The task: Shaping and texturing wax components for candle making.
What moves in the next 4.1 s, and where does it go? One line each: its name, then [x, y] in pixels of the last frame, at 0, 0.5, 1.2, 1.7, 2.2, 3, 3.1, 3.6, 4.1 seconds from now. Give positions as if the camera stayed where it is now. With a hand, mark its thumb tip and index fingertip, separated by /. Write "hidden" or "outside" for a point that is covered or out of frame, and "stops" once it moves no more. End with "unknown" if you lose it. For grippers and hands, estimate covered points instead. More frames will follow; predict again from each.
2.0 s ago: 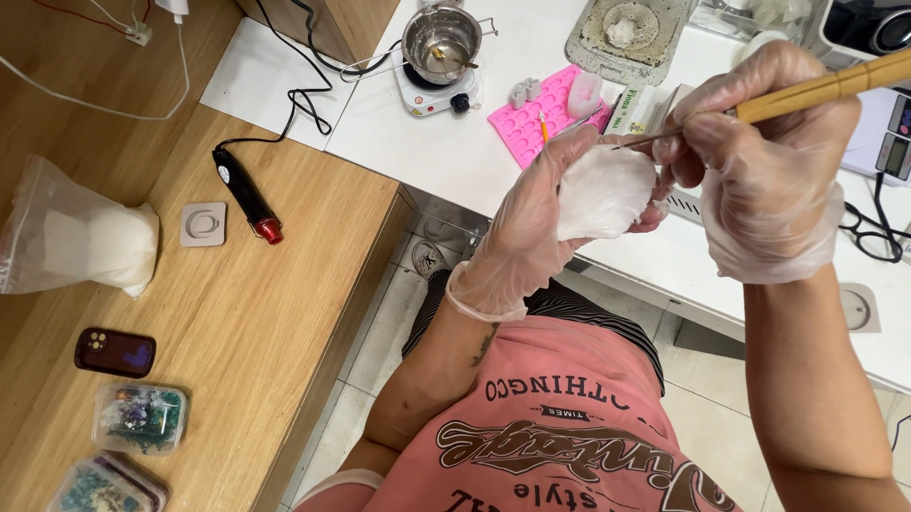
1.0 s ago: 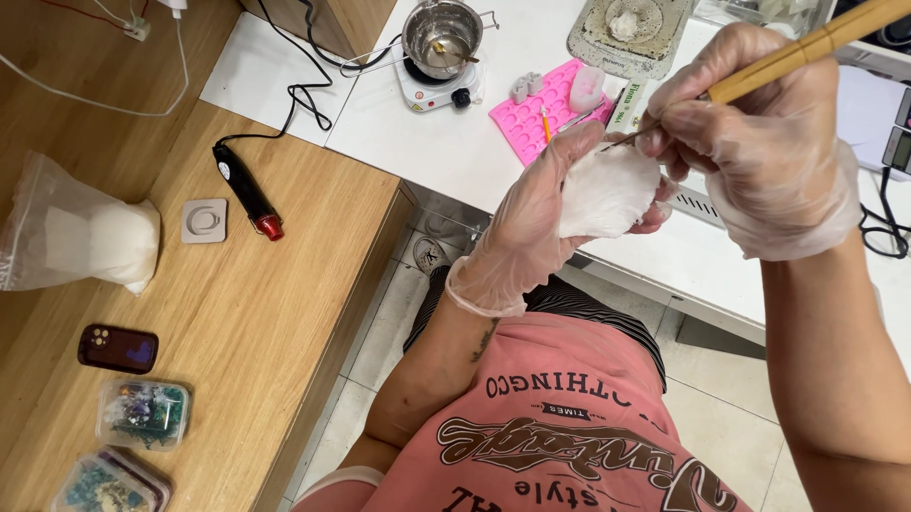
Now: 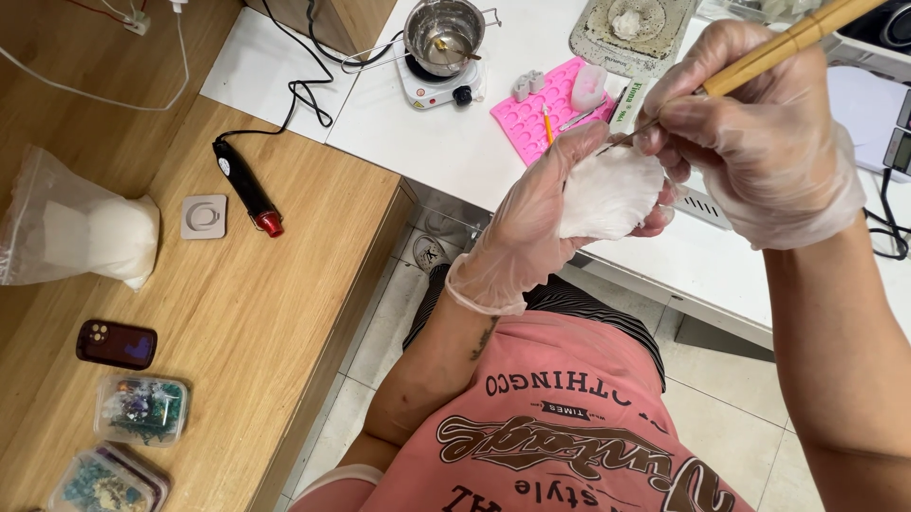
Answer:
white wax petal piece: [611, 193] [602, 180] [496, 48] outside outside outside outside outside outside
wooden-handled needle tool: [747, 68] [749, 50] outside outside outside outside outside outside outside
left hand: [594, 116]/[651, 150] [569, 107]/[646, 142] outside outside outside outside outside outside outside
right hand: [681, 107]/[692, 100] [699, 92]/[708, 82] outside outside outside outside outside outside outside

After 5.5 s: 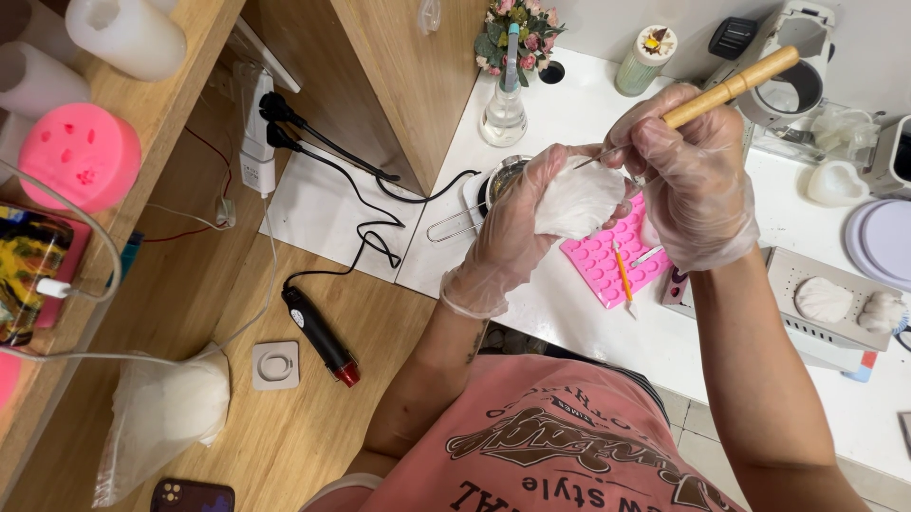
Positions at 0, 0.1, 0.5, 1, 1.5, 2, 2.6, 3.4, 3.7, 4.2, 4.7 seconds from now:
white wax petal piece: [579, 198] [579, 198] [581, 202] [582, 198] [584, 198] [583, 199] [577, 192] [573, 189] [573, 187] stops
wooden-handled needle tool: [688, 111] [687, 111] [674, 111] [679, 106] [675, 103] [664, 106] [701, 85] [693, 95] [688, 96] [709, 90] [711, 96]
left hand: [553, 150]/[605, 156] [552, 151]/[605, 157] [549, 167]/[587, 154] [580, 219]/[567, 147] [581, 235]/[565, 148] [576, 227]/[566, 148] [547, 141]/[601, 151] [545, 142]/[600, 147] stops
right hand: [647, 127]/[645, 141] [646, 128]/[644, 141] [638, 134]/[633, 146] [641, 123]/[639, 137] [637, 121]/[635, 135] [621, 133]/[619, 147] [652, 113]/[646, 126] [642, 126]/[643, 136] [646, 122]/[646, 137] [658, 113]/[657, 129] [644, 130]/[648, 139]

